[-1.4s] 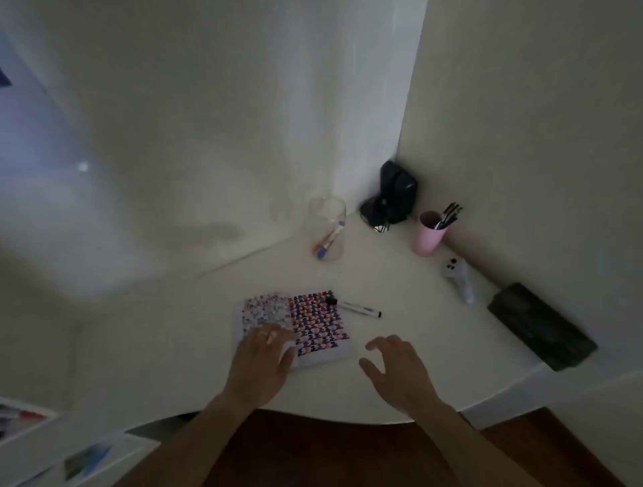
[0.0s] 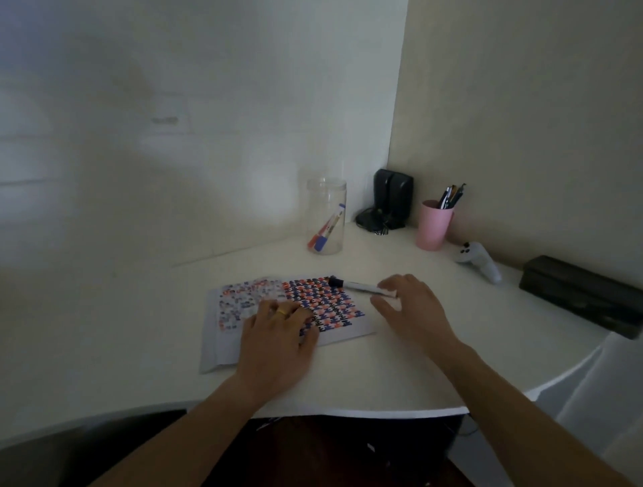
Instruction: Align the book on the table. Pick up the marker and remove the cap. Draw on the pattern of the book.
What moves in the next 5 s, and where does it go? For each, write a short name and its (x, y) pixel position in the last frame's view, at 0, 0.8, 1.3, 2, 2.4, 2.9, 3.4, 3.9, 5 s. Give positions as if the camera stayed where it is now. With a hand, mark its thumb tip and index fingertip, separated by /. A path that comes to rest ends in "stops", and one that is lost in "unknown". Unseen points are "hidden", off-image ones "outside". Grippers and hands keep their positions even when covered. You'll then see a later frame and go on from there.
black whiteboard marker: (368, 288) (356, 281) (373, 272) (393, 270) (396, 293) (391, 295) (395, 295) (397, 293) (391, 265)
black marker cap: (336, 282) (330, 271) (338, 287) (323, 290) (325, 303) stops
left hand: (313, 326)/(308, 318) (330, 280)/(332, 258) (343, 286)/(337, 284) (331, 288)/(331, 286) (332, 304)/(336, 297) stops
right hand: (374, 297)/(380, 284) (359, 281)/(354, 274) (346, 276)/(342, 279) (367, 273)/(361, 273) (364, 307)/(363, 306) (361, 308)/(360, 308) (364, 309)/(364, 310) (366, 308)/(366, 309) (363, 272)/(362, 274)

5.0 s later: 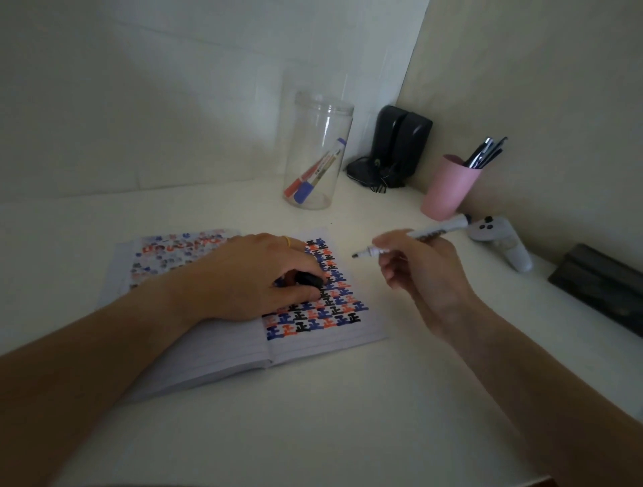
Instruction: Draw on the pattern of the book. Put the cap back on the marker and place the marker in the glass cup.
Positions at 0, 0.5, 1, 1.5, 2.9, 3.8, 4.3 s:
black whiteboard marker: (414, 237) (392, 227) (376, 225) (364, 223) (365, 224) (360, 207) (335, 82)
black marker cap: (308, 279) (306, 273) (296, 234) (309, 237) (318, 231) (327, 239) (311, 121)
left hand: (325, 291)/(331, 278) (317, 275)/(328, 267) (298, 243)/(296, 227) (313, 245)/(314, 230) (327, 234)/(310, 243) (285, 238)/(290, 248) (275, 225)/(279, 235)
right hand: (375, 244)/(373, 247) (376, 222)/(362, 219) (366, 226)/(358, 222) (352, 227)/(347, 213) (362, 216)/(380, 196) (363, 193)/(393, 167) (344, 56)/(356, 42)

